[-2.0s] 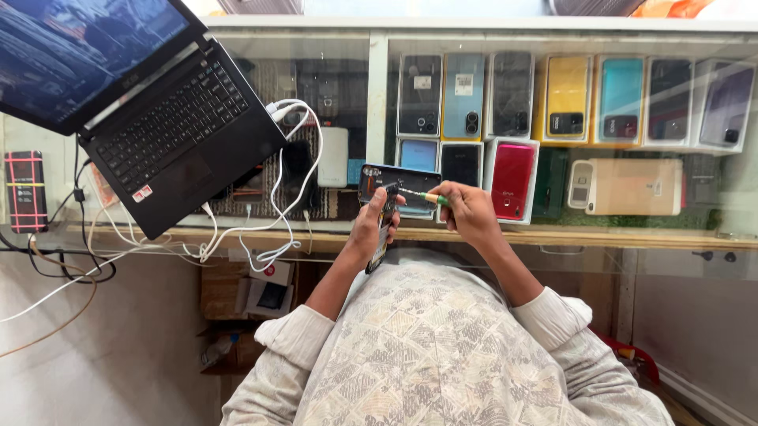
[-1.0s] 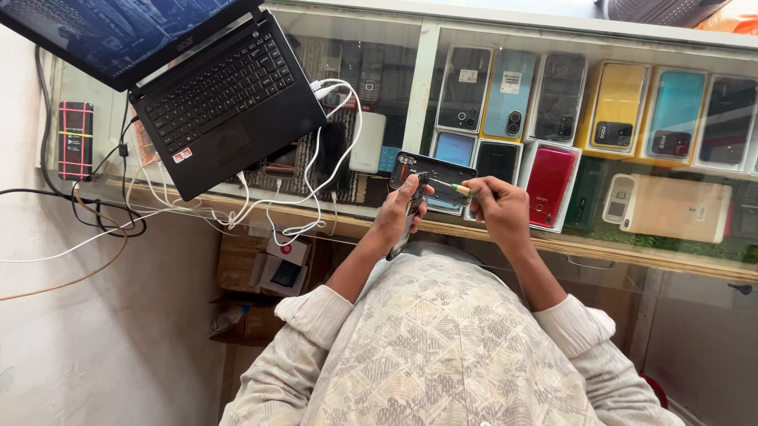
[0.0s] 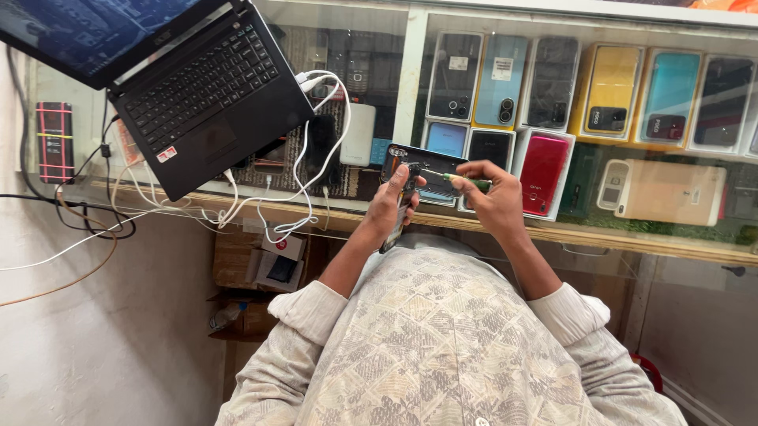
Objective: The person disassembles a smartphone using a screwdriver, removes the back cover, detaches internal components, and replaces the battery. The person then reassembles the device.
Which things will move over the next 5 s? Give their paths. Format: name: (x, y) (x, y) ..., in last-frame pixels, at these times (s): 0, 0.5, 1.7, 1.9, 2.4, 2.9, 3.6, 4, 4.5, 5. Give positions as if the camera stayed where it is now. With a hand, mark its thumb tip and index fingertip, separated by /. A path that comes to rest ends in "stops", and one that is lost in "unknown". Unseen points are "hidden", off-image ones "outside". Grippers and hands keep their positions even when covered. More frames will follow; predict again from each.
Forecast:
opened smartphone: (400, 209) (404, 208) (415, 196) (415, 201) (414, 202) (407, 206) stops
white and yellow phone battery: hidden hidden (415, 206) (415, 211) (413, 213) (404, 221) (399, 225) (398, 225) hidden hidden
black motherboard cover plate: hidden hidden (418, 168) (421, 173) (421, 173) (418, 176) (414, 182) (413, 183) hidden hidden
left hand: (400, 166)/(423, 187) (407, 165)/(427, 186) (394, 147)/(441, 169) (400, 152)/(438, 175) (401, 155)/(439, 179) (409, 161)/(430, 181) (406, 167)/(424, 190) stops

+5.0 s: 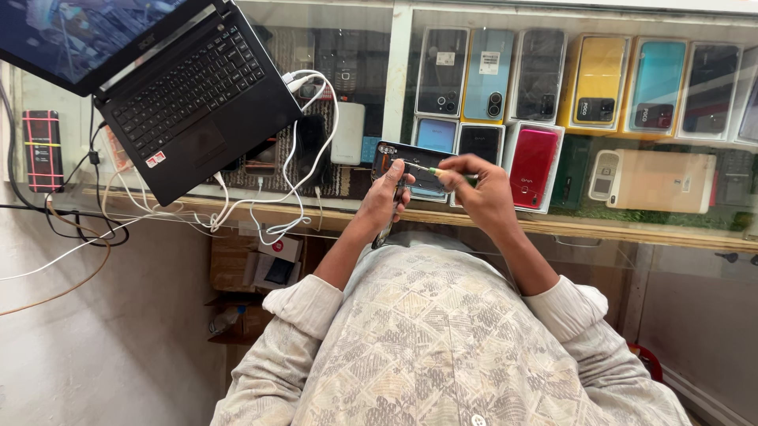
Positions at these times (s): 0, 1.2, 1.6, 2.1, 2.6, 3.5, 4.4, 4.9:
opened smartphone: (392, 207) (392, 192) (392, 200) (380, 204) (382, 206) (383, 204) (355, 213) (381, 219)
green-handled screwdriver: (442, 173) (455, 179) (453, 182) (455, 176) (459, 176) (470, 200) (435, 150) (434, 193)
white and yellow phone battery: hidden hidden hidden (381, 212) (384, 214) (385, 212) (358, 220) (382, 229)
black motherboard cover plate: hidden hidden (423, 185) (424, 168) (424, 168) (424, 168) (405, 155) (408, 155)
left hand: (396, 161)/(412, 185) (409, 162)/(397, 175) (395, 161)/(403, 175) (358, 162)/(401, 175) (351, 163)/(407, 175) (349, 164)/(404, 165) (316, 177)/(378, 172) (349, 187)/(413, 176)
right hand: (442, 173)/(441, 163) (451, 183)/(456, 177) (450, 184)/(454, 182) (460, 179)/(454, 172) (462, 180)/(451, 168) (473, 202)/(463, 198) (422, 157)/(424, 152) (408, 199)/(416, 194)

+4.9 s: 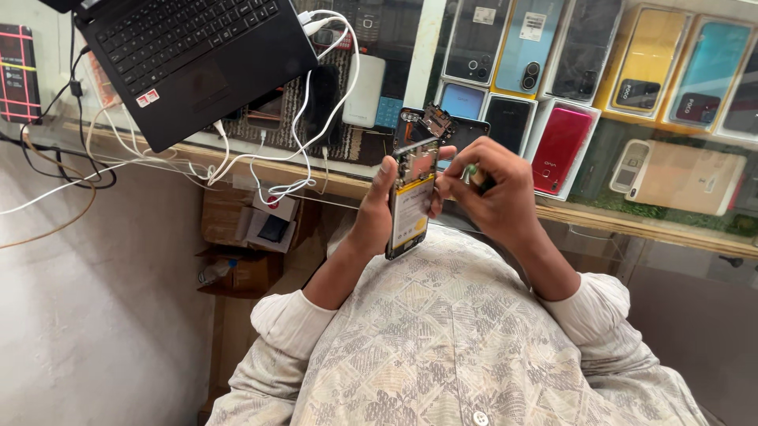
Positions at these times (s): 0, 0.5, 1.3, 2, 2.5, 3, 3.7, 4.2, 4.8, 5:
opened smartphone: (411, 198) (434, 212) (454, 202) (438, 223) (415, 196) (416, 192) (420, 193) stops
green-handled screwdriver: (474, 174) (492, 203) (485, 224) (490, 219) (482, 208) (465, 193) (459, 197) (467, 204) (466, 243) (456, 249)
white and yellow phone battery: (411, 209) (431, 234) (433, 239) (436, 243) (422, 207) hidden hidden (427, 197) (425, 202) (427, 206)
left hand: (381, 159)/(450, 152) (420, 191)/(469, 173) (439, 216)/(480, 168) (420, 192)/(477, 193) (378, 144)/(437, 140) (384, 146)/(398, 139) (399, 149)/(407, 148) (389, 148)/(417, 151) (386, 149)/(433, 153) (389, 148)/(436, 154)
right hand: (442, 178)/(453, 173) (455, 198)/(463, 193) (455, 215)/(462, 198) (460, 212)/(471, 208) (456, 206)/(458, 199) (447, 190)/(423, 175) (442, 202)/(424, 173) (443, 211)/(436, 185) (438, 238)/(449, 233) (437, 243)/(442, 232)

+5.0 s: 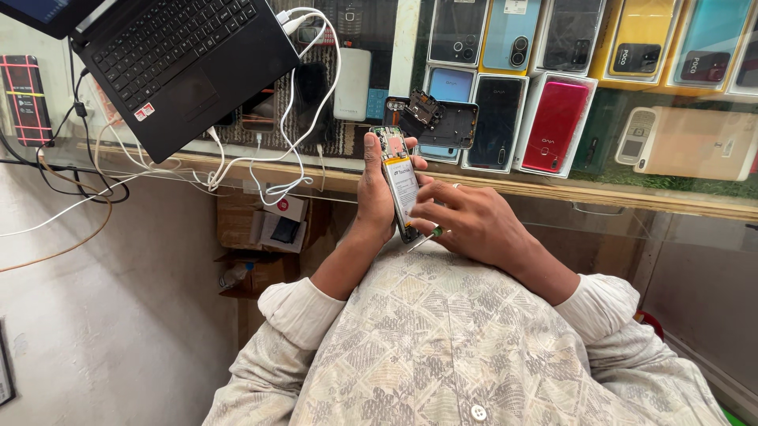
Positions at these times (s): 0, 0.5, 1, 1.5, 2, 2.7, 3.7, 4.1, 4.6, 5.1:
opened smartphone: (400, 185) (399, 184) (399, 184) (398, 180) (410, 178) (429, 184) (432, 190) (431, 189) stops
green-handled screwdriver: (436, 233) (437, 247) (436, 245) (559, 189) (588, 163) (526, 182) (452, 187) (453, 177) (468, 187) (457, 211)
white and yellow phone battery: (404, 192) (406, 185) (409, 185) (487, 163) (549, 130) stops
left hand: (362, 137)/(414, 140) (354, 138)/(412, 140) (353, 139)/(414, 139) (345, 135)/(419, 124) (356, 131)/(441, 117) (388, 141)/(465, 132) (407, 154)/(449, 179) (408, 145)/(453, 176) (401, 151)/(458, 144) (394, 164)/(453, 139)
right hand: (416, 228)/(419, 216) (427, 235)/(404, 222) (430, 224)/(412, 205) (523, 164)/(523, 166) (557, 150)/(571, 137) (485, 166)/(493, 170) (436, 183)/(434, 167) (425, 178)/(441, 169) (435, 180)/(442, 171) (423, 184)/(427, 175)

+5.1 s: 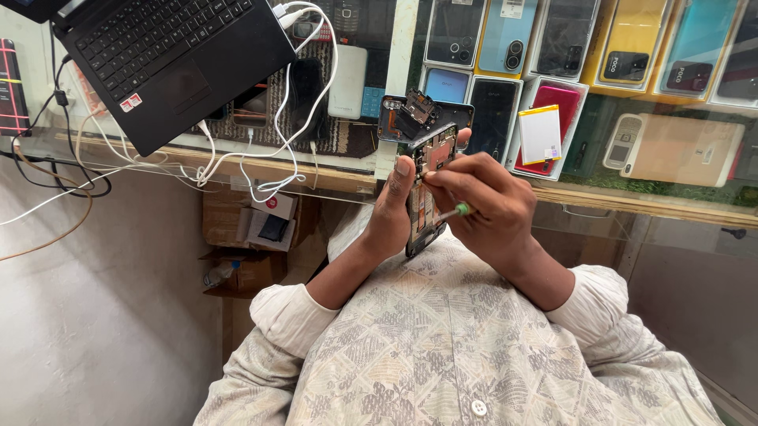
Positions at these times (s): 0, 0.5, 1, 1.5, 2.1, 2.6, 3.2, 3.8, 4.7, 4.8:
opened smartphone: (429, 192) (427, 183) (425, 165) (426, 172) (432, 176) (425, 180) (435, 181) (439, 172) (468, 224) (468, 224)
green-handled screwdriver: (459, 211) (483, 179) (465, 178) (461, 178) (469, 177) (466, 175) (473, 171) (476, 173) (568, 184) (573, 190)
left hand: (397, 163)/(455, 139) (399, 175)/(453, 127) (407, 197)/(441, 124) (415, 221)/(437, 120) (420, 229)/(439, 119) (425, 232)/(433, 121) (450, 237)/(438, 124) (444, 232)/(444, 108) (454, 212)/(468, 185) (455, 200)/(474, 195)
right hand: (427, 183)/(431, 174) (438, 183)/(439, 181) (437, 179)/(436, 188) (436, 183)/(432, 194) (441, 188)/(440, 193) (436, 190)/(435, 200) (442, 186)/(435, 188) (445, 182)/(443, 187) (512, 188)/(511, 160) (512, 196)/(511, 168)

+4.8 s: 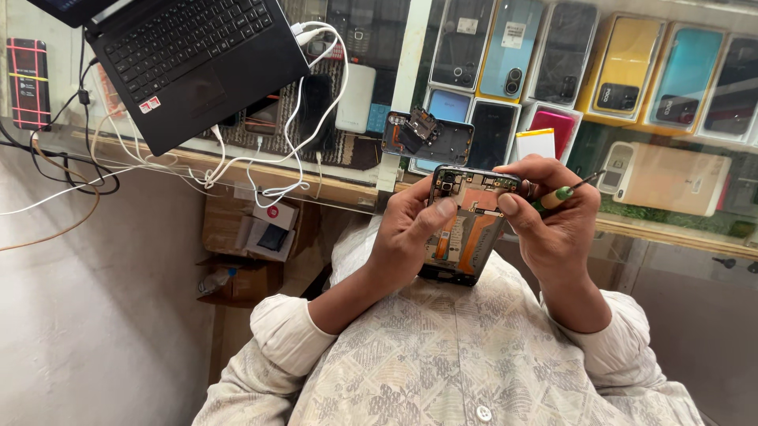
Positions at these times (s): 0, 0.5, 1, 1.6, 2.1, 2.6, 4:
opened smartphone: (463, 224) (462, 229) (457, 233) (459, 238) (457, 237) (454, 238) (453, 231)
green-handled screwdriver: (560, 194) (556, 195) (543, 200) (549, 204) (546, 194) stops
left hand: (452, 200)/(470, 198) (442, 216)/(467, 196) (446, 218)/(461, 203) (449, 217)/(462, 206) (437, 215)/(460, 205) (428, 220)/(455, 186) (429, 208)/(452, 191)
right hand: (504, 197)/(504, 173) (506, 200)/(503, 180) (493, 203)/(493, 182) (497, 207)/(493, 185) (495, 199)/(488, 181) (497, 190)/(491, 173) (494, 194)/(491, 172)

